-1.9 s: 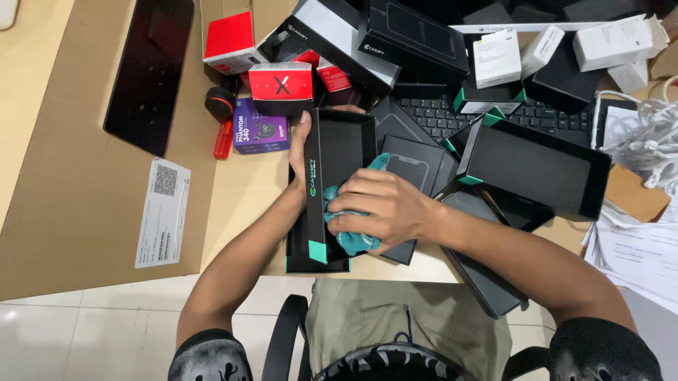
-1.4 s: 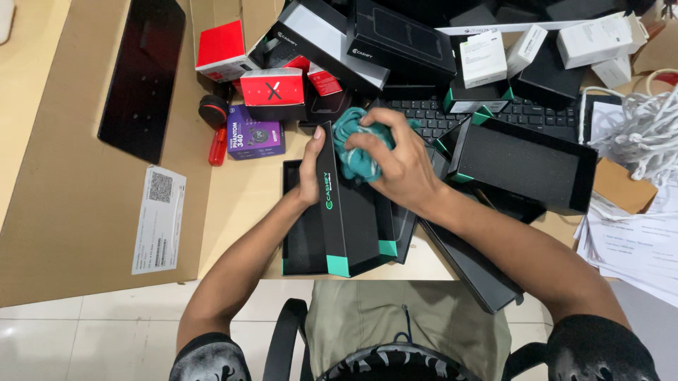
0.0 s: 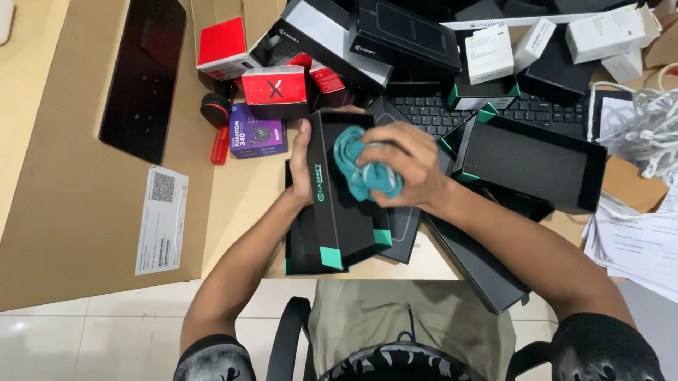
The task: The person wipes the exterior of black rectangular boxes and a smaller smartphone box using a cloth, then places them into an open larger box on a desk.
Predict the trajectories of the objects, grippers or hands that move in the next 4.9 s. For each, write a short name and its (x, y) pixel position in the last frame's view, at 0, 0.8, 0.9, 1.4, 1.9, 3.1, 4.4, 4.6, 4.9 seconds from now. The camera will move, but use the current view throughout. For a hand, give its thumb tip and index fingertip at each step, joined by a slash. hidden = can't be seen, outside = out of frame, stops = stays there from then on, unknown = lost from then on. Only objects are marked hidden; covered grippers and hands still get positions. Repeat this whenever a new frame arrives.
teal checked cloth: (362, 164) (357, 179) (345, 184) (299, 167) (320, 179) (366, 108) (458, 166) (437, 167) (416, 175)
black box tray with green corners: (347, 193) (339, 214) (332, 218) (317, 207) (324, 204) (301, 169) (415, 108) (403, 112) (403, 112)
black box lid with phone outline: (403, 220) (403, 220) (403, 220) (403, 220) (403, 220) (403, 220) (403, 220) (403, 220) (375, 184)
left hand: (302, 123)/(354, 119) (348, 150)/(361, 126) (332, 129)/(359, 120) (343, 148)/(354, 134) (339, 144)/(346, 126) (265, 118)/(318, 103) (374, 111)/(347, 92) (373, 149)/(346, 129) (383, 173)/(353, 131)
right hand: (364, 176)/(365, 158) (362, 192)/(347, 170) (352, 196)/(334, 175) (311, 186)/(283, 157) (322, 190)/(307, 167) (368, 89)/(366, 68) (479, 157)/(480, 133) (456, 151)/(457, 134) (429, 156)/(429, 137)

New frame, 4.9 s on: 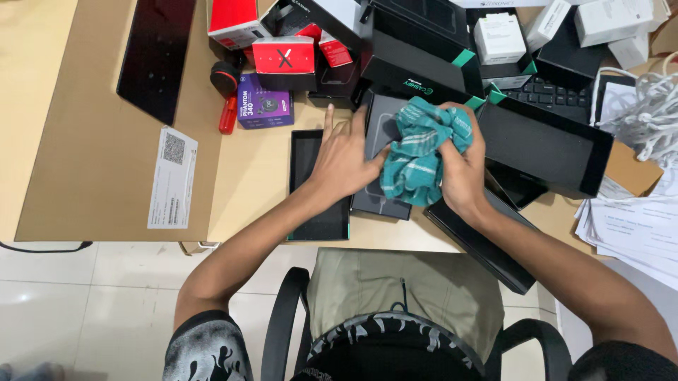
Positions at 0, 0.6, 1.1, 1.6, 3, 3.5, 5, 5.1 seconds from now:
teal checked cloth: (422, 150) (359, 129) (345, 98) (357, 93) (364, 137) (339, 177) (391, 93) (387, 101)
black box lid with phone outline: (381, 157) (360, 128) (347, 133) (347, 134) (344, 136) (350, 147) (371, 156) (372, 161)
left hand: (388, 149)/(360, 105) (321, 81)/(363, 80) (311, 85)/(353, 83) (317, 90)/(359, 92) (307, 105)/(349, 101) (331, 110)/(379, 121) (388, 160)/(366, 88) (382, 166)/(370, 103)
right hand: (436, 131)/(438, 113) (360, 147)/(371, 97) (352, 120)/(346, 79) (362, 117)/(353, 85) (362, 155)/(354, 132) (339, 195)/(329, 192) (384, 118)/(382, 91) (386, 117)/(384, 88)

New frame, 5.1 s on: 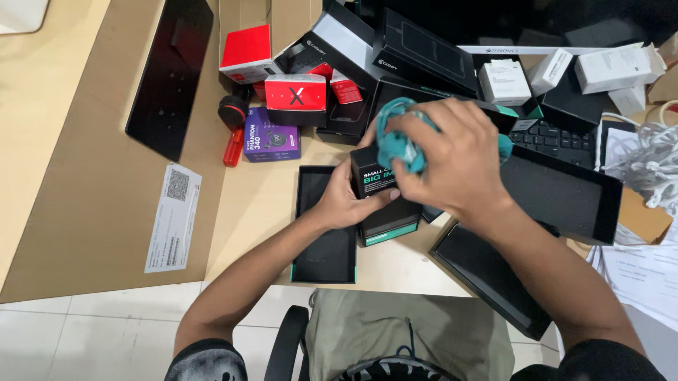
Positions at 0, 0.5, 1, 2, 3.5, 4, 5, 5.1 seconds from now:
teal checked cloth: (400, 138) (382, 133) (374, 142) (371, 173) (357, 190) (356, 195) (360, 175) (358, 173)
black box lid with phone outline: (387, 196) (391, 208) (390, 219) (366, 212) (335, 162) (310, 157) (314, 123) (317, 123)
left hand: (392, 196)/(380, 135) (389, 199)/(394, 175) (383, 208)/(392, 165) (333, 160)/(358, 148) (298, 122)/(345, 127) (253, 125)/(316, 107) (275, 124)/(338, 101) (277, 124)/(342, 101)
right hand: (399, 152)/(398, 126) (384, 153)/(376, 123) (380, 165)/(367, 140) (366, 181)/(365, 156) (358, 226)/(336, 207) (352, 243)/(343, 246) (347, 215)/(340, 218) (346, 217)/(339, 220)

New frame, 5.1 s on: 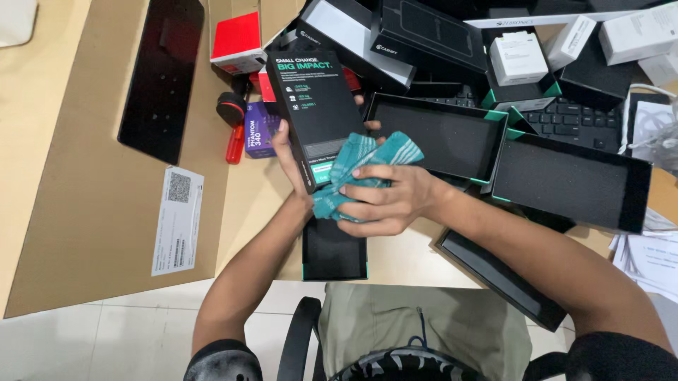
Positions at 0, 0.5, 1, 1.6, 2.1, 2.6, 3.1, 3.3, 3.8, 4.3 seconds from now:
teal checked cloth: (362, 169) (370, 153) (388, 153) (389, 141) (378, 130) (430, 126) (368, 151) (366, 157) (340, 182) (354, 143)
black box lid with phone outline: (320, 119) (320, 107) (353, 120) (366, 135) (370, 143) (372, 171) (348, 120) (337, 131) (337, 130) (338, 143)
left hand: (279, 121)/(345, 94) (296, 110)/(336, 81) (336, 133)/(358, 131) (349, 151)/(369, 141) (336, 142)/(359, 134) (351, 168)/(375, 134) (330, 131)/(332, 99) (314, 153)/(363, 135) (300, 136)/(357, 108) (355, 158)/(347, 134)
right hand: (351, 215)/(344, 218) (359, 185)/(352, 188) (382, 163)/(385, 140) (381, 195)/(375, 156) (376, 181)/(342, 155) (427, 98)/(409, 82) (393, 138)/(388, 113) (366, 153)/(377, 111) (326, 224)/(316, 185) (360, 151)/(366, 96)

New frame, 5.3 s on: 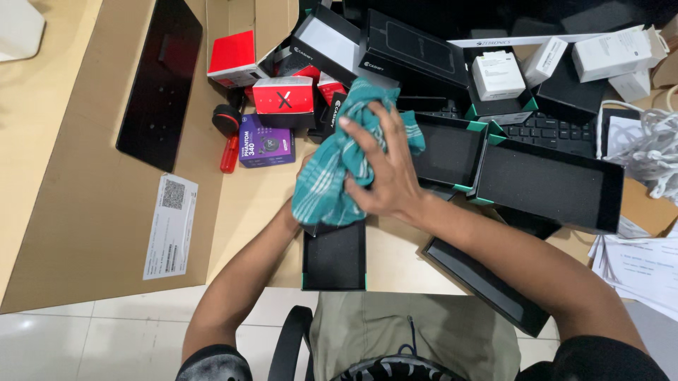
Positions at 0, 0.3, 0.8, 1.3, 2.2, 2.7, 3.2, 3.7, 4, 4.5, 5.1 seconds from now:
teal checked cloth: (347, 157) (331, 202) (364, 137) (356, 149) (333, 182) (309, 194) (325, 184) (402, 142) (398, 151) (387, 113) (405, 129)
black box lid with phone outline: (337, 159) (347, 155) (339, 172) (327, 182) (301, 161) (283, 151) (284, 152) (340, 150) (291, 140) (343, 226) (335, 229)
left hand: (349, 170)/(352, 143) (348, 174)/(362, 151) (325, 164)/(354, 139) (308, 160)/(342, 112) (269, 139)/(301, 120) (239, 131)/(272, 110) (233, 127)/(275, 104) (277, 147)/(311, 129) (216, 131)/(249, 114) (372, 194)/(340, 155) (365, 202)/(338, 169)
right hand: (350, 166)/(356, 112) (324, 243)/(308, 229) (367, 144)/(376, 110) (360, 138)/(389, 94) (335, 171)/(346, 127) (313, 237)/(314, 163) (326, 198)/(320, 176) (384, 142)/(410, 119) (390, 141)/(388, 112) (386, 111)/(391, 96) (388, 139)/(439, 105)

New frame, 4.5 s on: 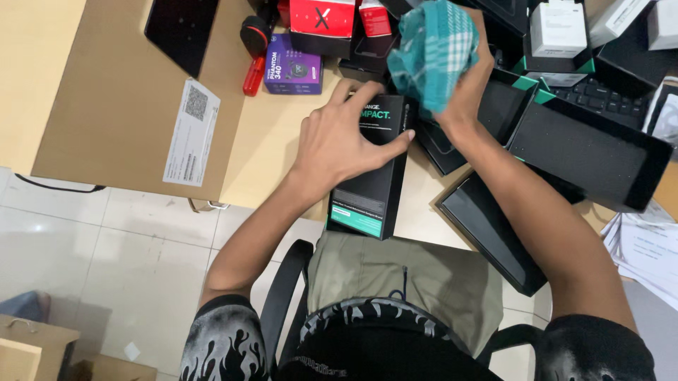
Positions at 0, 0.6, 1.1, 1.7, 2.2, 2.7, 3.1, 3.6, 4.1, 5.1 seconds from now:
teal checked cloth: (434, 53) (451, 74) (448, 132) (432, 132) (435, 130) (447, 127) (446, 122) (419, 145) (419, 145) (389, 138)
black box lid with phone outline: (369, 169) (354, 175) (352, 173) (352, 176) (354, 174) (350, 178) (324, 176) hidden hidden hidden
black box tray with green corners: hidden hidden hidden hidden hidden hidden (345, 176) (372, 146) (374, 137) (323, 124)
left hand: (408, 138)/(379, 90) (391, 150)/(367, 110) (393, 154)/(371, 109) (386, 159)/(368, 119) (392, 151)/(375, 111) (393, 153)/(370, 115) (370, 147)/(371, 90) (345, 107)/(354, 77) (366, 102)/(353, 89) (327, 126)/(300, 88)
right hand: (435, 49)/(443, 33) (428, 84)/(500, 49) (457, 135)/(457, 106) (431, 120)/(434, 103) (421, 138)/(446, 103) (443, 141)/(454, 114) (446, 128)/(452, 105) (399, 148)/(418, 115) (398, 149)/(425, 104) (375, 145)/(389, 76)

